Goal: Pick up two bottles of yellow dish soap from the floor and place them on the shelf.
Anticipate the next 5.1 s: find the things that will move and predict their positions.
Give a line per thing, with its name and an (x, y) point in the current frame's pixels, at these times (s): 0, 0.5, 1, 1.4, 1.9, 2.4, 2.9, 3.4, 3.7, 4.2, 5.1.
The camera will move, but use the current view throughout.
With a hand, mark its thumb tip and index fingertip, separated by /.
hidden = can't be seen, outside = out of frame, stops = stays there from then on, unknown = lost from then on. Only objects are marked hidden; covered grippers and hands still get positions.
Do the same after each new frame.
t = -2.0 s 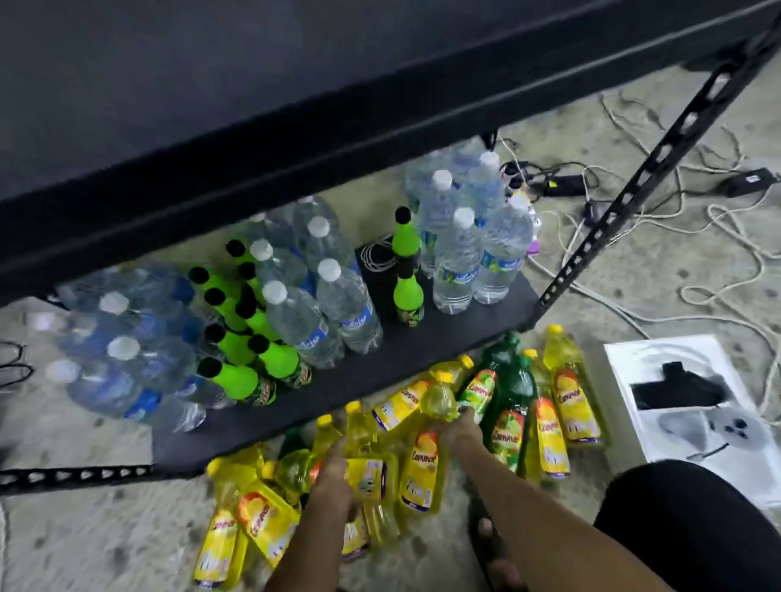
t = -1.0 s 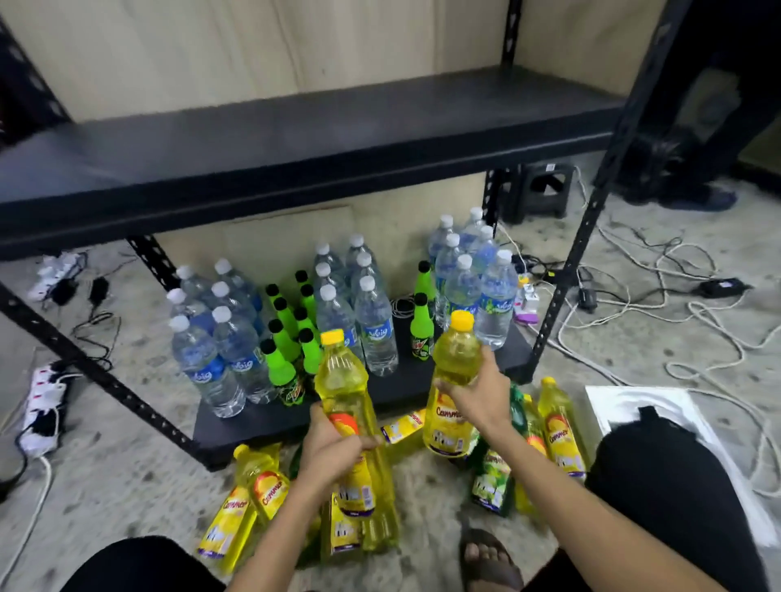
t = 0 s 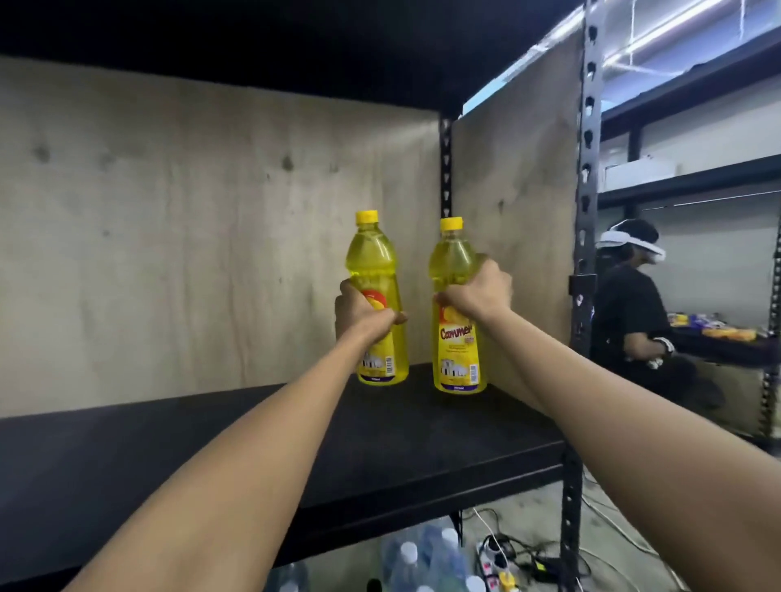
yellow dish soap bottle: (376, 303) (396, 317) stops
yellow dish soap bottle: outside outside outside outside outside outside outside outside (354, 381) (406, 309) (419, 331)
yellow dish soap bottle: outside outside outside outside outside outside outside outside (470, 375) (471, 329) (459, 322)
left hand: (408, 310)/(358, 288) (421, 329)/(379, 303) (406, 352)/(376, 319) outside outside outside outside outside (395, 420)/(335, 373) (433, 321)/(383, 304) (387, 434)/(370, 386)
right hand: (431, 294)/(468, 271) (435, 304)/(468, 281) (427, 325)/(469, 288) outside outside outside outside outside (446, 440)/(477, 377) (447, 341)/(491, 317) (444, 478)/(476, 427)

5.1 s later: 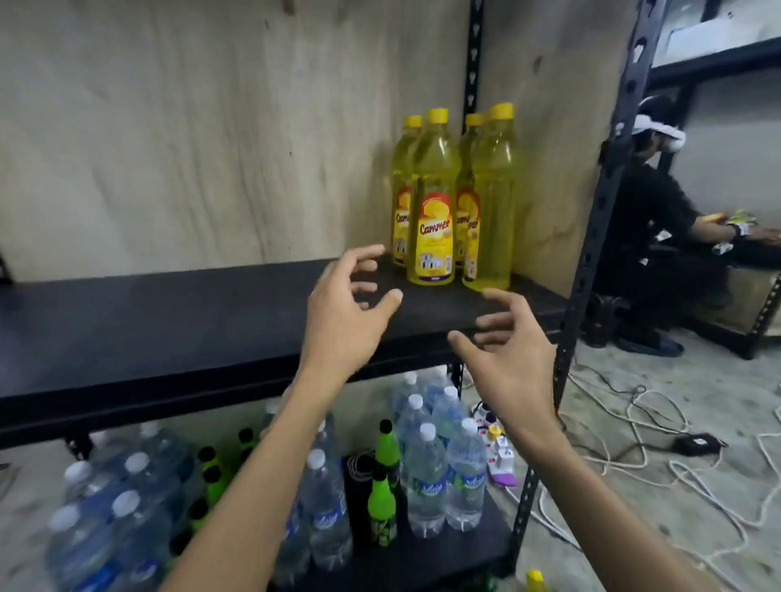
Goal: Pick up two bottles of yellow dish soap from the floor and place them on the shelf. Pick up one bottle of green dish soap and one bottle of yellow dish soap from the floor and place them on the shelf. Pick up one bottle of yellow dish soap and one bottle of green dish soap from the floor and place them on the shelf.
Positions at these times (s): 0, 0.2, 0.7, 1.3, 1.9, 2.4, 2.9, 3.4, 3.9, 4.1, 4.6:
green dish soap bottle: outside outside outside outside outside (306, 368) (428, 208) (442, 222) (450, 252) stops
yellow dish soap bottle: outside outside outside outside outside (427, 416) (519, 194) (528, 214) (524, 208) stops
left hand: (399, 295)/(384, 252) (253, 548)/(248, 529) outside outside outside (310, 424)/(249, 336) (457, 197)/(405, 174) (471, 220)/(419, 188) outside/(393, 578) outside outside
right hand: (449, 334)/(482, 293) (352, 564)/(363, 536) outside outside outside (397, 435)/(428, 365) (477, 187)/(529, 163) (495, 213)/(561, 191) outside outside outside

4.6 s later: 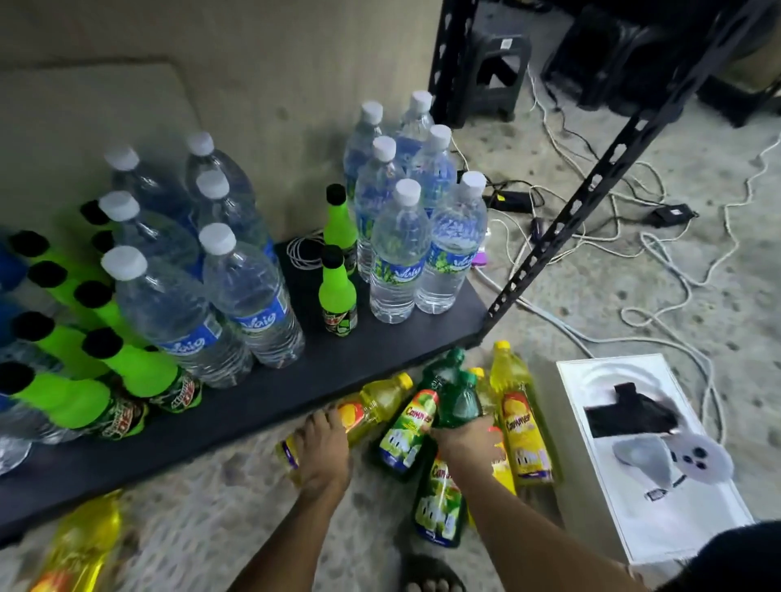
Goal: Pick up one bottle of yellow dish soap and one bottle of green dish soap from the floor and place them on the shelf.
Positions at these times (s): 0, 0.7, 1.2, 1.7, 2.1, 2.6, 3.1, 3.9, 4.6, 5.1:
green dish soap bottle: (448, 464) (471, 434) hidden hidden hidden hidden hidden hidden hidden hidden
yellow dish soap bottle: (76, 549) (76, 549) (76, 549) (76, 549) (76, 549) (76, 549) (76, 549) outside outside (263, 554)
left hand: (345, 463)/(331, 425) (366, 505)/(326, 442) unknown
right hand: (427, 428)/(480, 426) (447, 430)/(492, 400) unknown

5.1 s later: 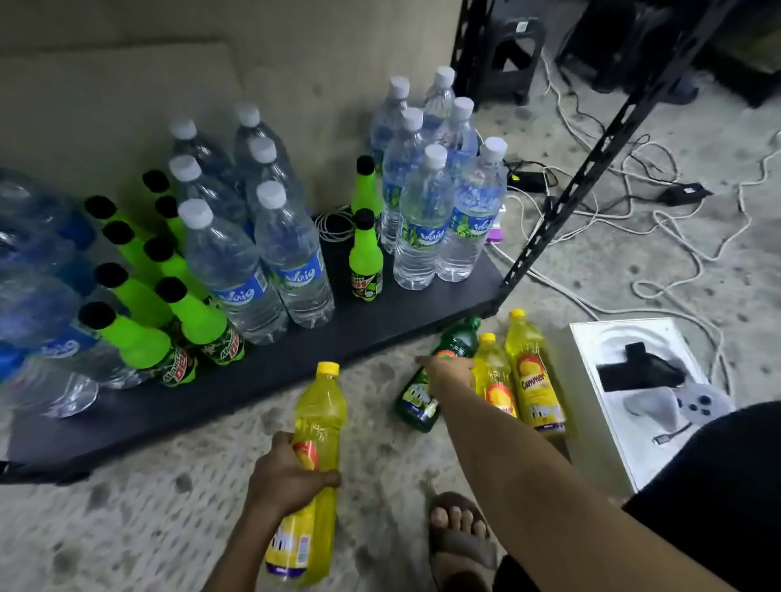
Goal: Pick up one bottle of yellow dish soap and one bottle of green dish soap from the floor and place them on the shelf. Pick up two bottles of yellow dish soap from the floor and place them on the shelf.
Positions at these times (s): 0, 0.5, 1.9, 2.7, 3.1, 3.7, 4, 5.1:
yellow dish soap bottle: (309, 474) (309, 438) hidden hidden hidden hidden hidden hidden
green dish soap bottle: (437, 376) (452, 411) hidden hidden hidden hidden hidden hidden
yellow dish soap bottle: (494, 385) (494, 385) (494, 385) (494, 385) (493, 405) (478, 410) (448, 403) hidden
yellow dish soap bottle: (535, 376) (535, 376) (535, 376) (535, 376) (532, 370) (527, 375) (511, 380) hidden
left hand: (342, 474)/(300, 441) (359, 462)/(302, 386) unknown
right hand: (411, 356)/(458, 369) (425, 391)/(454, 412) unknown

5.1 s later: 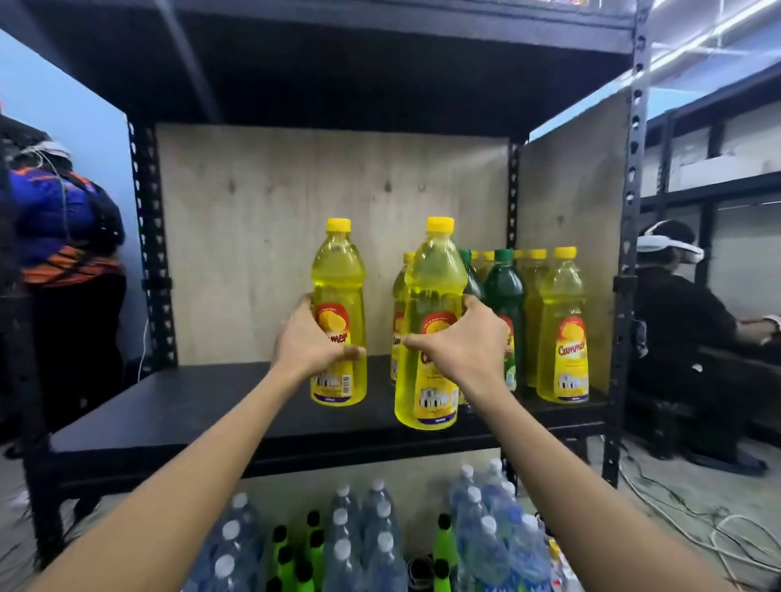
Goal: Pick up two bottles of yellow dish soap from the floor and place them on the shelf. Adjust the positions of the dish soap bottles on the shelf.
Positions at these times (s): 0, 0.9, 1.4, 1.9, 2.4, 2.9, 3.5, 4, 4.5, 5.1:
yellow dish soap bottle: (338, 314) (369, 320) (362, 305) (362, 305) (362, 305) (362, 305) (362, 305) (362, 324) (365, 321) (235, 311)
yellow dish soap bottle: (433, 326) (406, 332) (401, 332) (351, 315) (217, 298) (211, 314) (207, 315) (215, 316) stops
left hand: (370, 350)/(326, 301) (386, 353)/(364, 314) (426, 387)/(376, 347) (381, 369)/(330, 326) (239, 348)/(207, 308) (226, 355)/(203, 324) (216, 359)/(196, 339) (367, 363)/(344, 340) (381, 363)/(356, 347) (252, 355)/(227, 342)
right hand: (400, 335)/(440, 315) (375, 340)/(417, 321) (372, 285)/(415, 257) (321, 268)/(353, 262) (191, 257)/(224, 247) (184, 276)/(212, 267) (193, 291)/(223, 270) (339, 274)/(363, 238) (343, 296)/(371, 278) (208, 286)/(242, 264)

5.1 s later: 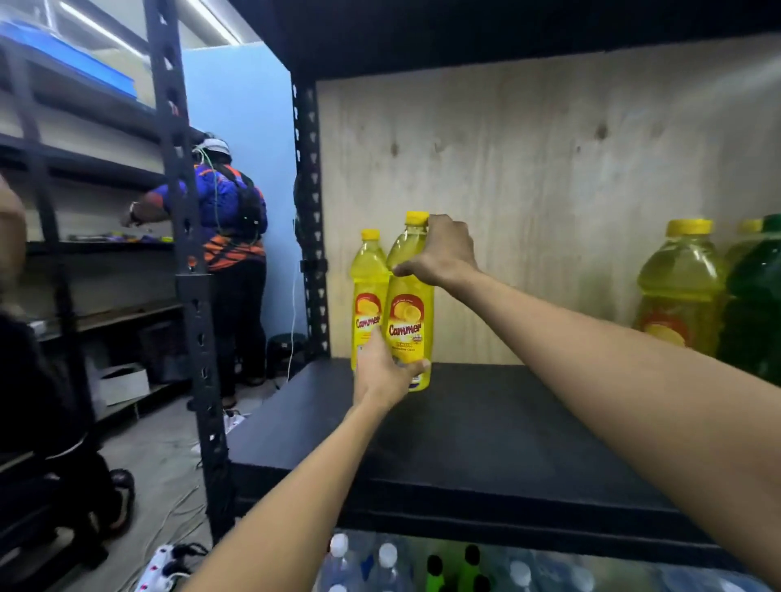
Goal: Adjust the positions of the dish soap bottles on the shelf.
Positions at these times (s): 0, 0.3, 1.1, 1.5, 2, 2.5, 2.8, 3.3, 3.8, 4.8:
green dish soap bottle: (774, 317) (774, 317) (774, 317) (774, 317) (774, 317) (774, 317) (774, 317) (774, 317) (774, 317) outside
green dish soap bottle: (759, 311) (759, 311) (759, 311) (759, 311) outside (575, 313) (483, 295) (457, 304) stops
yellow dish soap bottle: (409, 303) (351, 312) (350, 318) stops
left hand: (428, 361)/(395, 341) (373, 368)/(343, 348) (385, 365)/(343, 318) (707, 415)/(692, 380) outside/(770, 376) (605, 380)/(562, 330) (494, 346)/(470, 312) (475, 351)/(446, 319) (528, 364)/(516, 326) outside/(725, 350)
right hand: (384, 270)/(420, 242) (323, 283)/(356, 257) (429, 319)/(444, 274) (759, 313)/(750, 281) outside (553, 274)/(594, 231) (460, 265)/(493, 244) (432, 281)/(466, 256) (533, 296)/(543, 262) (754, 277)/outside

